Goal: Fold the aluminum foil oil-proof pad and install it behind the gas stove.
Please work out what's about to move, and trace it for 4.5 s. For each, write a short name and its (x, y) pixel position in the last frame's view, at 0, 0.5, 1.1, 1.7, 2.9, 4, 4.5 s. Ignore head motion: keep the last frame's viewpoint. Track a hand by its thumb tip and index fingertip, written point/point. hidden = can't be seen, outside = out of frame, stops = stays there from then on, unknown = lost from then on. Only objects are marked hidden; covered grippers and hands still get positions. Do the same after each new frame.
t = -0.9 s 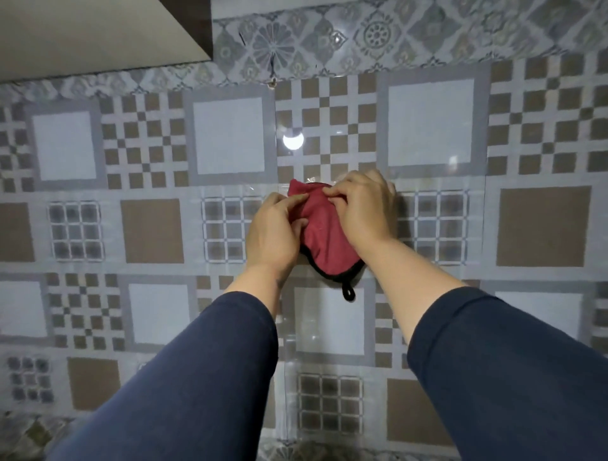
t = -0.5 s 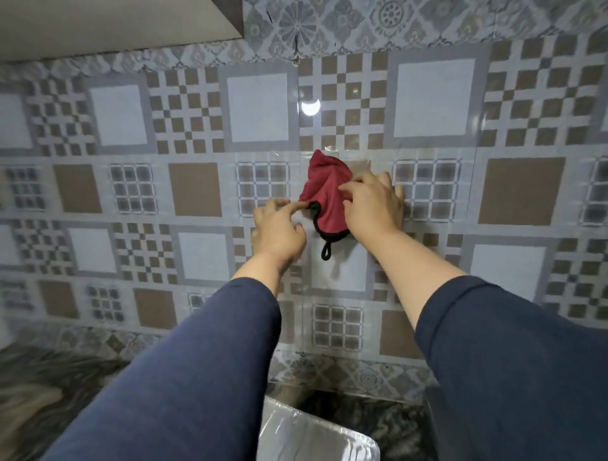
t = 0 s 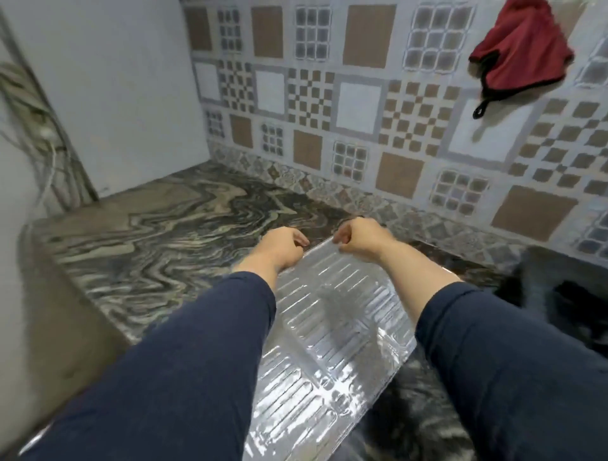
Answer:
aluminum foil oil-proof pad: (318, 356) (271, 388) (269, 382) (198, 319) (346, 112) outside outside
left hand: (296, 249)/(309, 247) (183, 333)/(185, 321) (202, 330)/(198, 303) (140, 245)/(142, 206) (249, 24)/outside outside outside
right hand: (339, 248)/(330, 245) (224, 322)/(213, 321) (220, 314)/(207, 308) (196, 218)/(180, 207) (436, 4)/outside outside outside

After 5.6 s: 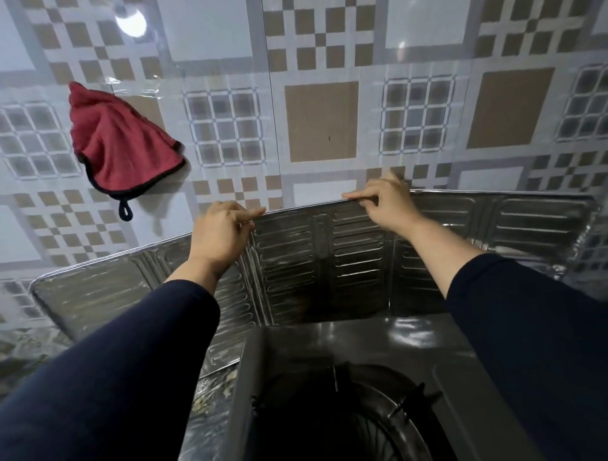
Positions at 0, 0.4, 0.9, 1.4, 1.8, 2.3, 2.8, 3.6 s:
aluminum foil oil-proof pad: (323, 271) (323, 272) (319, 277) (327, 273) (332, 276) (313, 281) (312, 285) (311, 292)
left hand: (250, 221)/(261, 207) (255, 225)/(267, 210) (216, 233)/(231, 215) (238, 225)/(244, 216) (242, 241)/(247, 230) (218, 250)/(225, 238) (210, 258)/(217, 241) (220, 254)/(226, 226)
right hand: (360, 199)/(343, 190) (341, 208)/(328, 194) (313, 217)/(286, 214) (326, 214)/(294, 209) (329, 217)/(297, 216) (306, 218)/(276, 221) (294, 229)/(269, 221) (290, 239)/(267, 218)

